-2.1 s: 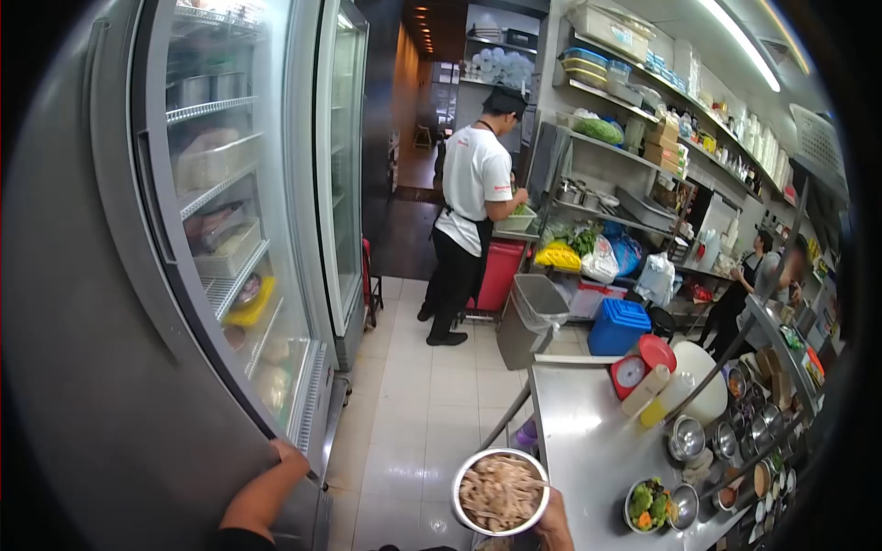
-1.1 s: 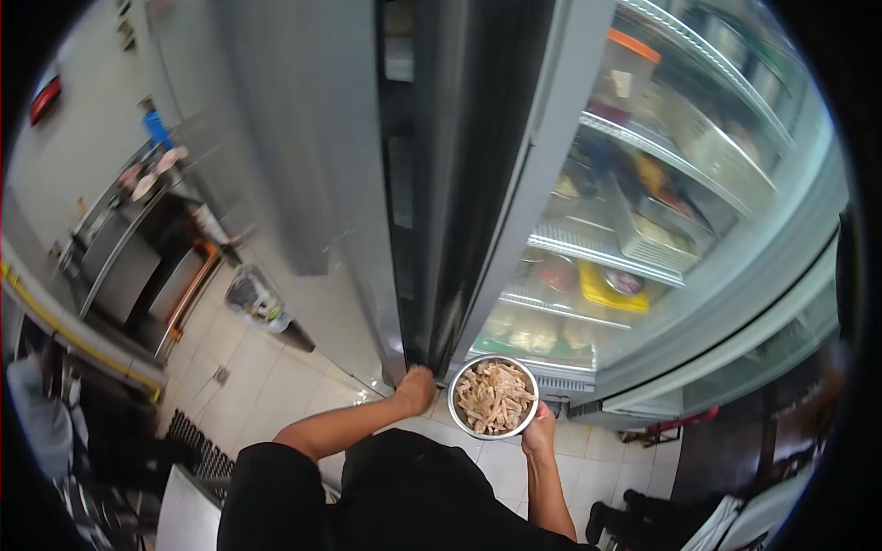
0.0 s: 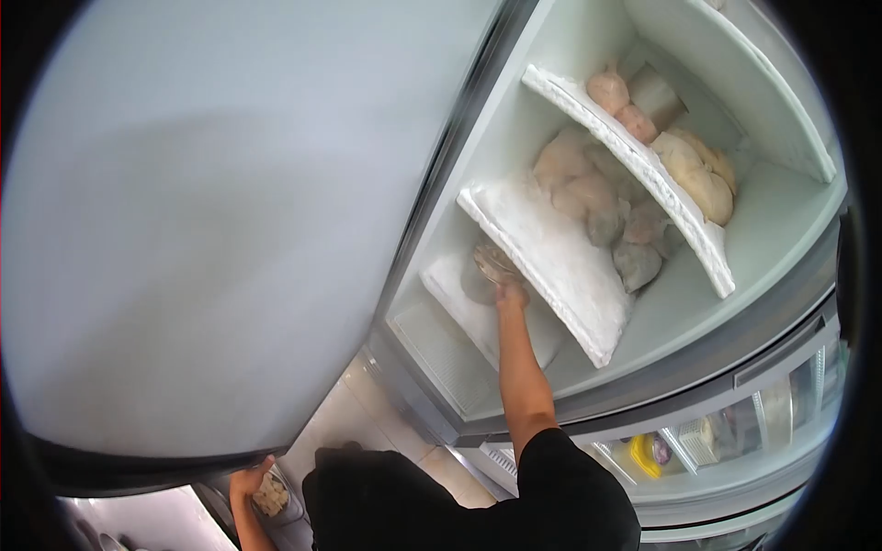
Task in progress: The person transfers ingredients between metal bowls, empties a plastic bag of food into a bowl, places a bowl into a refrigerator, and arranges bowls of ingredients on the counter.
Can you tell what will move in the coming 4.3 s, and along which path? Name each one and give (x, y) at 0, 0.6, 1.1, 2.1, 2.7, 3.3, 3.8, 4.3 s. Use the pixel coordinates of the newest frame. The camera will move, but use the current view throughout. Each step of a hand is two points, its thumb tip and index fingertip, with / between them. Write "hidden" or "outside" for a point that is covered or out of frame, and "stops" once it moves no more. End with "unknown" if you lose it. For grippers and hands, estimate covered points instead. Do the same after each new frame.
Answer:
stainless steel freezer door: (214, 234) (236, 200) (321, 226) (526, 337) stops
left hand: (274, 460)/(261, 447) (282, 469)/(270, 451) (391, 520)/(368, 494) outside outside outside outside unknown
right hand: (507, 274)/(513, 268) (520, 264)/(514, 265) (416, 487)/(412, 467) (436, 461)/(439, 461) (444, 490)/(451, 490) (428, 514)/(427, 510) outside (450, 543)/(454, 539)

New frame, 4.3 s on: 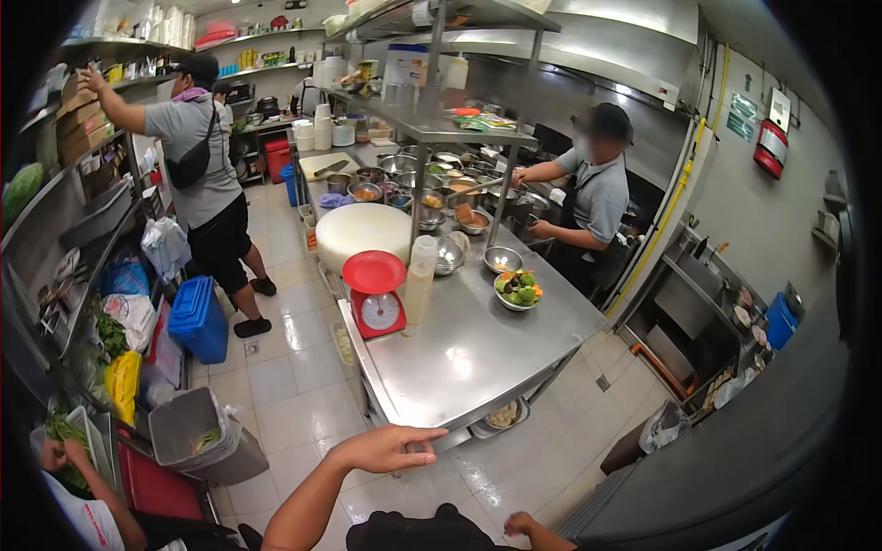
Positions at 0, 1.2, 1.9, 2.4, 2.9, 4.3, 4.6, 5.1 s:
metal bowl of tofu cubes: (427, 219) (427, 219) (427, 219) (429, 217) (430, 215) (473, 316) stops
left hand: (434, 461)/(446, 436) (424, 431)/(399, 412) unknown
right hand: (500, 529)/(504, 533) (528, 387)/(529, 397) unknown

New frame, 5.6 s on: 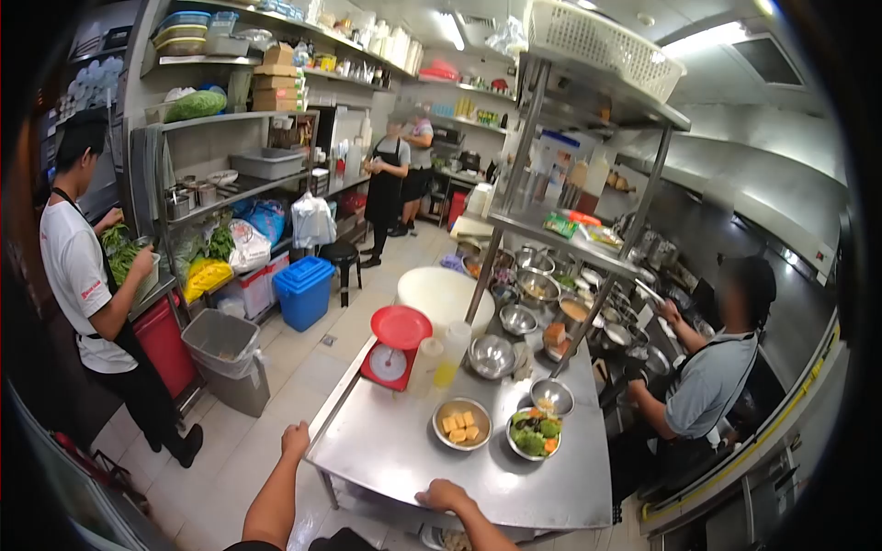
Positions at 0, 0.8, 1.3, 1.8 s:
right hand: (416, 496)/(435, 498) (411, 489)/(424, 494) (415, 489)/(428, 494) (365, 451)/(361, 454)

